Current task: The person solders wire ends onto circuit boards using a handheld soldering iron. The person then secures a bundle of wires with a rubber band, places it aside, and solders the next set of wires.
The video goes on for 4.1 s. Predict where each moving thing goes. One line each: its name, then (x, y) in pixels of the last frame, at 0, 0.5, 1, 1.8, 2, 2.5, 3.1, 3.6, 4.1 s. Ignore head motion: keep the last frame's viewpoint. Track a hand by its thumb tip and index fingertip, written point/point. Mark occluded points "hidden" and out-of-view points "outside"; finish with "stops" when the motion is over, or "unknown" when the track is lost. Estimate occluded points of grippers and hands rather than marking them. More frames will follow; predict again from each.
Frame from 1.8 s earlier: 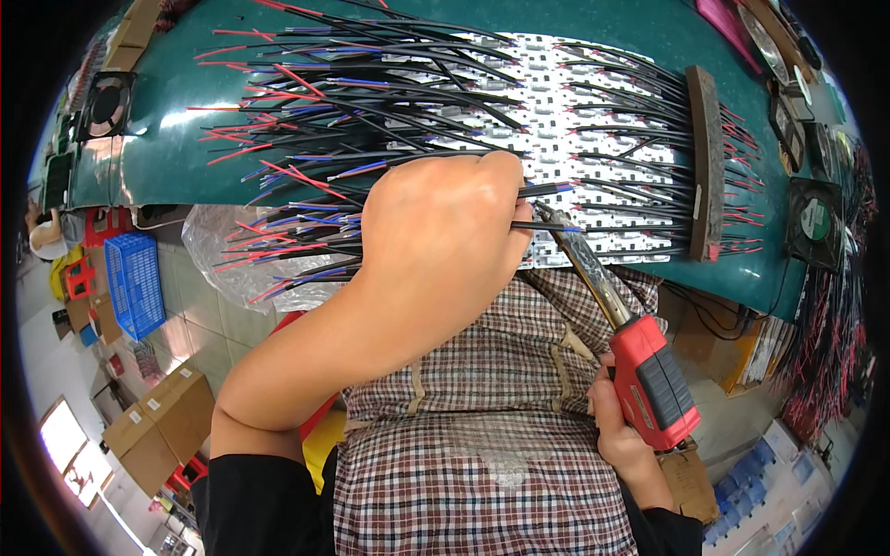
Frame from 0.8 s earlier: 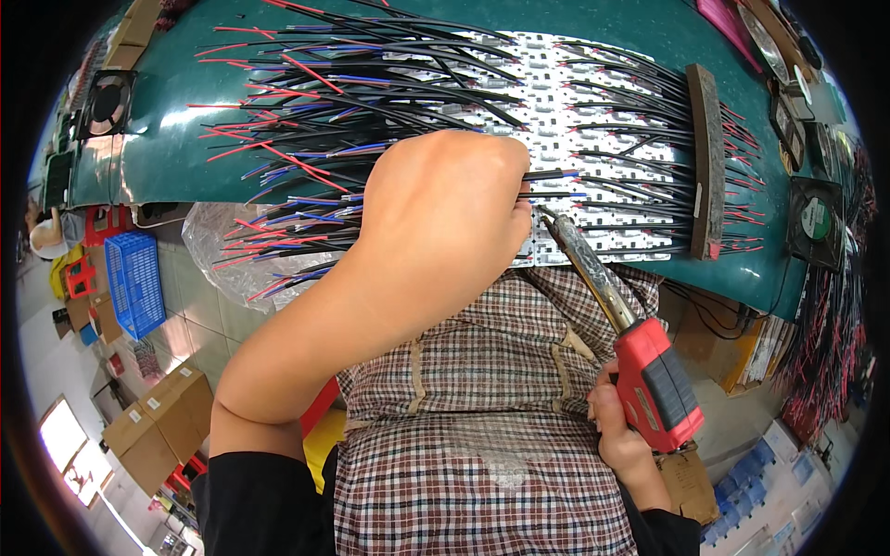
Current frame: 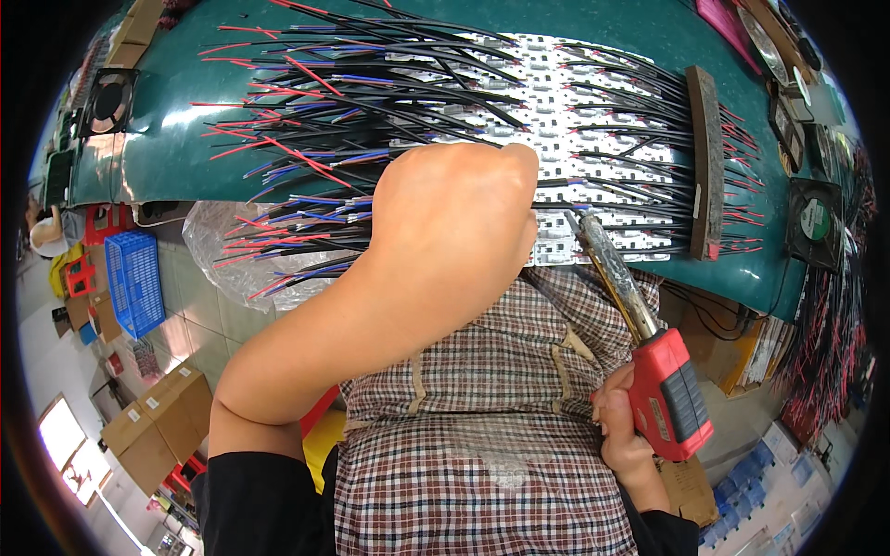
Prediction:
red soldering iron: (658, 357) (668, 369) (643, 363) (647, 360) (644, 357) (639, 353) (649, 361) (669, 363) (649, 378)
few blue-tipped black wires: (542, 183) (561, 176) (528, 238) (538, 225) (532, 203) (539, 202) (544, 197) (543, 187) (531, 247)
left hand: (511, 206)/(500, 194) (533, 178)/(522, 171) (518, 226)/(511, 223) (512, 223)/(501, 216) (513, 215)/(498, 207) (519, 210)/(505, 198) (516, 208)/(505, 201) (532, 211)/(511, 199) (516, 241)/(515, 237)
right hand: (593, 400)/(599, 380) (611, 402)/(614, 396) (586, 405)/(595, 388) (589, 402)/(599, 385) (588, 404)/(597, 385) (583, 401)/(592, 385) (592, 404)/(601, 390) (615, 399)/(627, 370) (591, 415)/(601, 402)

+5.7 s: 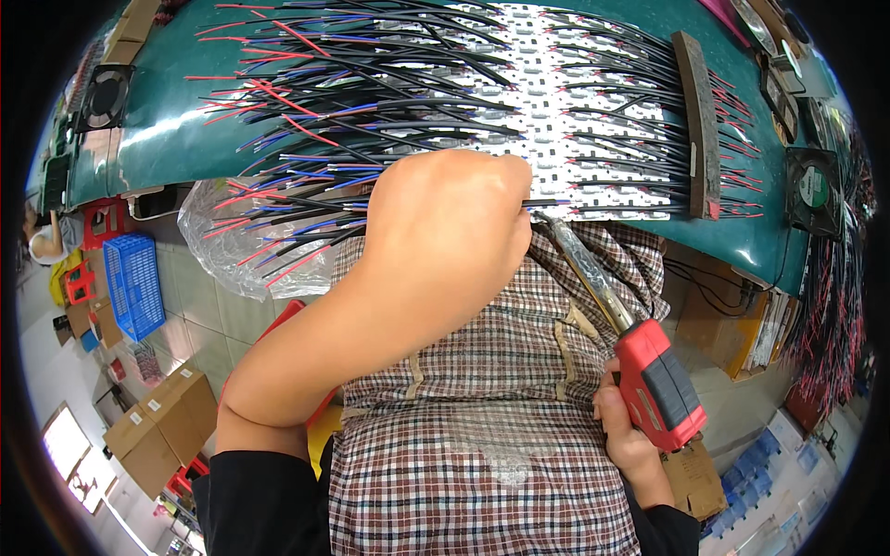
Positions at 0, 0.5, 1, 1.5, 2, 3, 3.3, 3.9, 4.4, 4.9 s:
red soldering iron: (641, 347) (636, 346) (642, 344) (634, 342) (647, 351) (772, 292) (786, 274) (722, 96) (792, 145) (826, 218)
dark metal weight bar: (699, 124) (699, 124) (699, 124) (699, 124) (699, 124) (699, 124) (699, 124) (691, 87) (745, 136) (779, 175)
white circuit board panel with wires: (535, 110) (535, 110) (535, 110) (535, 110) (535, 110) (535, 110) (535, 110) (529, 90) (510, 107) (507, 111)
few blue-tipped black wires: (534, 203) (552, 222) (552, 220) (555, 218) (558, 220) (474, 72) outside outside stops
left hand: (510, 210)/(497, 206) (510, 218)/(508, 210) (509, 218)/(507, 211) (511, 215)/(508, 212) (516, 221)/(511, 215) (444, 9)/(412, 34) outside (593, 250)/(586, 194) (552, 294)/(588, 235) (531, 280)/(543, 192)
right hand: (590, 395)/(600, 376) (586, 395)/(594, 377) (591, 393)/(600, 376) (587, 392)/(597, 375) (593, 393)/(603, 379) (731, 309)/(741, 285) (748, 289)/(759, 266) (682, 146)/(742, 122) (726, 140)/(782, 152) (758, 179)/(796, 206)

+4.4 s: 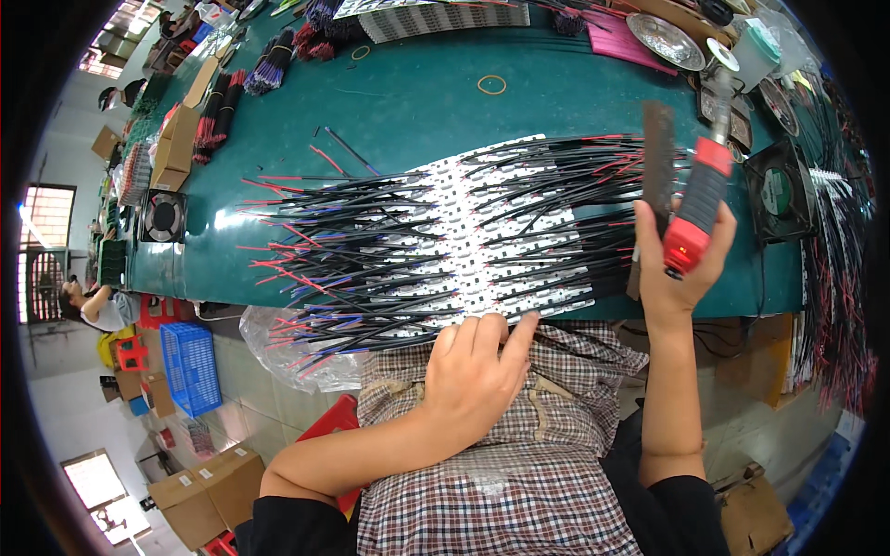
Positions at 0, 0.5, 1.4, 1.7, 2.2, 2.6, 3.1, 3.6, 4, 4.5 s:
red soldering iron: (706, 175) (765, 224) (752, 231) (758, 241) (753, 237) (750, 229) (739, 225) (734, 222) (734, 220) (723, 212)
dark metal weight bar: (654, 195) (701, 211) (685, 218) (693, 220) (685, 220) (680, 220) (669, 224) (662, 221) (663, 219) (655, 217)
left hand: (520, 365)/(534, 320) (502, 357)/(493, 297) (514, 346)/(497, 297) (502, 294)/(501, 247) (501, 282)/(486, 231) (482, 280)/(456, 243) (487, 251)/(460, 205) (491, 228)/(481, 186) (482, 221)/(427, 185) (455, 197)/(425, 163)
right hand: (641, 205)/(697, 189) (683, 223)/(730, 229) (668, 237)/(716, 236) (669, 242)/(718, 247) (668, 241)/(704, 232) (661, 239)/(705, 236) (647, 243)/(699, 240) (642, 240)/(697, 235) (645, 242)/(695, 236) (636, 240)/(694, 221)

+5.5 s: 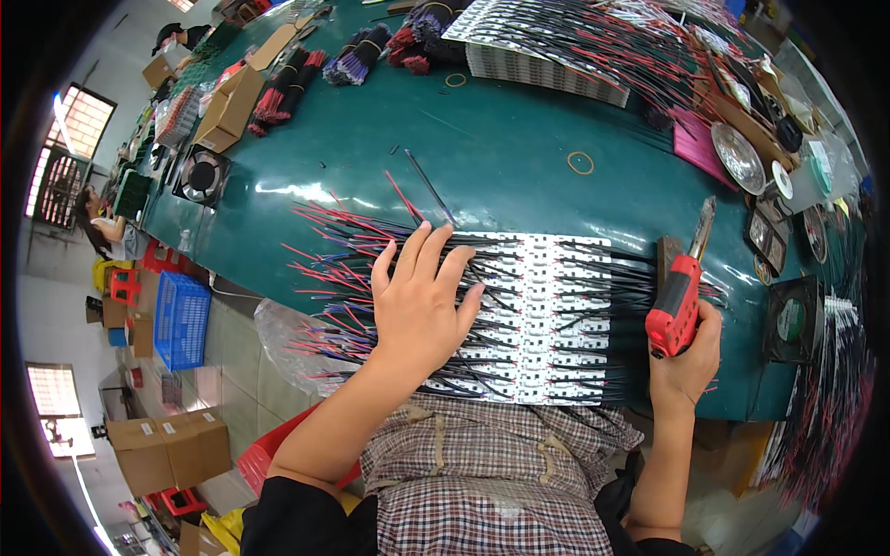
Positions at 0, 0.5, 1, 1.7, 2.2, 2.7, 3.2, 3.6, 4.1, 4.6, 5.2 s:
red soldering iron: (681, 284) (682, 284) (675, 291) (674, 297) (672, 306) (674, 293) (808, 234) (701, 230) (725, 282) (760, 228) (787, 227)
few blue-tipped black wires: (431, 188) (431, 188) (433, 203) (399, 168) stops
bundle of blue-tipped black wires: hidden (440, 4) (440, 4) (440, 4) (452, 4) outside (439, 106) (563, 214) (580, 250) (570, 249) (549, 206)
tan rubber band: hidden (433, 5) (433, 5) (433, 5) outside outside (436, 79) (577, 193) (608, 240) (587, 259) (563, 241)
left hand: (477, 284)/(467, 251) (389, 284)/(363, 270) (436, 183)/(417, 169) (430, 106)/(433, 101) (456, 22)/(425, 17) outside (473, 28)/(507, 47) (624, 147)/(628, 157) (646, 202)/(630, 189) (632, 191)/(623, 170) (622, 131)/(596, 102)
right hand: (660, 327)/(693, 301) (663, 329)/(692, 303) (660, 335)/(688, 312) (659, 331)/(686, 317) (657, 338)/(683, 324) (654, 328)/(684, 314) (686, 255)/(747, 217) (614, 216)/(668, 208) (609, 251)/(664, 250) (604, 294)/(685, 234) (585, 298)/(696, 231)

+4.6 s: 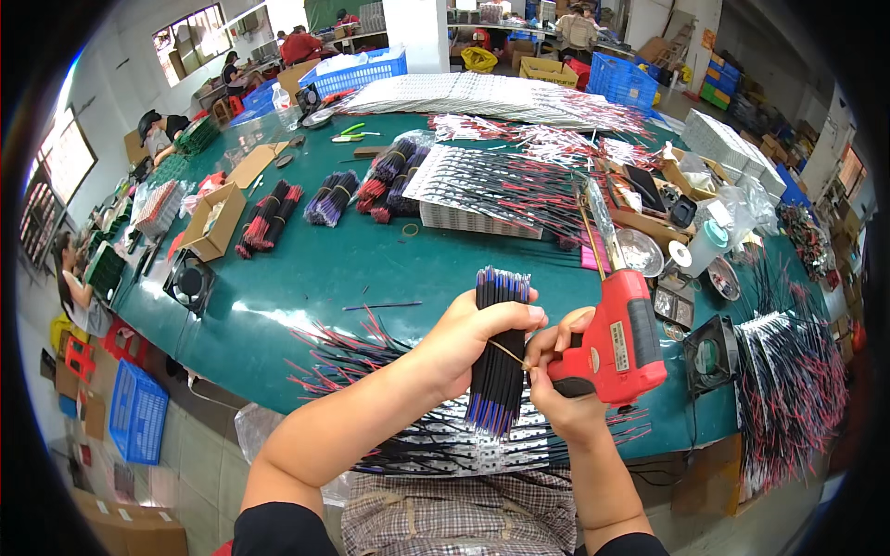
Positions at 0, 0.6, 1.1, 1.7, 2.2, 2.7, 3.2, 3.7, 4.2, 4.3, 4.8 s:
red soldering iron: (623, 306) (629, 302) (616, 314) (603, 316) (588, 316) (582, 314) (658, 321) (704, 333) (707, 371) (698, 375) (686, 390)
bundle of blue-tipped black wires: (499, 350) (480, 327) (461, 320) (455, 314) (444, 301) (443, 293) (375, 240) (385, 273) (391, 276) (388, 271) (393, 265)
tan rubber band: (508, 353) (490, 344) (473, 342) (465, 338) (452, 332) (451, 332) hidden hidden hidden hidden hidden
left hand: (532, 310)/(531, 295) (516, 282)/(508, 259) (493, 267)/(488, 247) (485, 255)/(482, 243) (468, 238)/(467, 233) (458, 223)/(461, 239) (397, 250)/(399, 217) (405, 288)/(401, 258) (384, 307)/(390, 252) (384, 297)/(390, 249) (380, 280)/(389, 261)
right hand: (527, 374)/(567, 326) (510, 376)/(566, 324) (497, 375)/(550, 334) (493, 374)/(541, 336) (483, 371)/(528, 334) (478, 365)/(519, 336) (579, 371)/(618, 337) (665, 368)/(694, 348) (656, 405)/(686, 381) (649, 409)/(679, 385) (629, 429)/(659, 402)

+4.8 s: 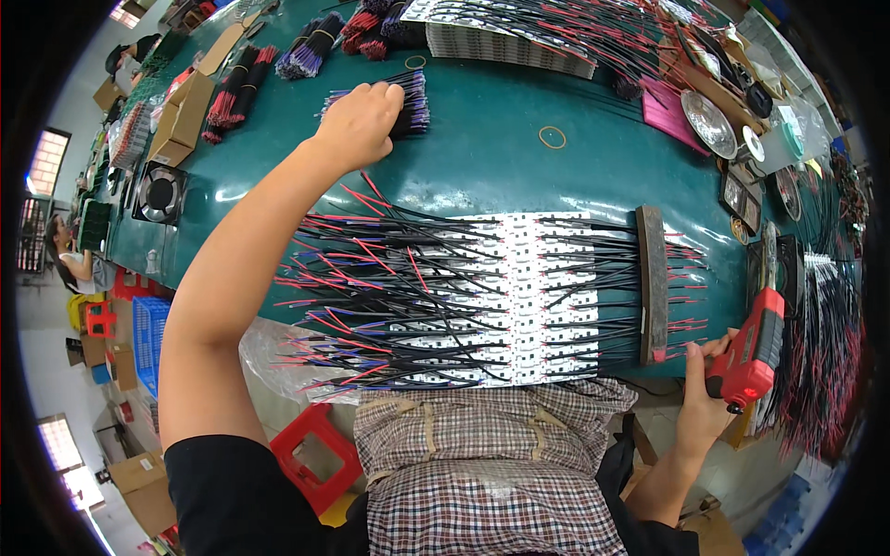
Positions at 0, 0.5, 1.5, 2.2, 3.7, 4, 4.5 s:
red soldering iron: (759, 324) (756, 325) (744, 346) (706, 357) (619, 315) (617, 316) (634, 322)
bundle of blue-tipped black wires: (389, 106) (386, 128) stops
handful of blue-tipped black wires: hidden (372, 98) (155, 192) (510, 227) (520, 216) (531, 217) (534, 217)
left hand: (379, 132)/(389, 106) (374, 115)/(369, 96) (166, 141)/(184, 129) (525, 241)/(504, 226) (508, 232)/(491, 222) (511, 235)/(500, 223) (512, 233)/(501, 223)
right hand: (689, 350)/(728, 327) (688, 357)/(722, 333) (664, 381)/(705, 353) (636, 398)/(668, 366) (581, 366)/(590, 357) (578, 369)/(587, 355) (590, 373)/(603, 353)

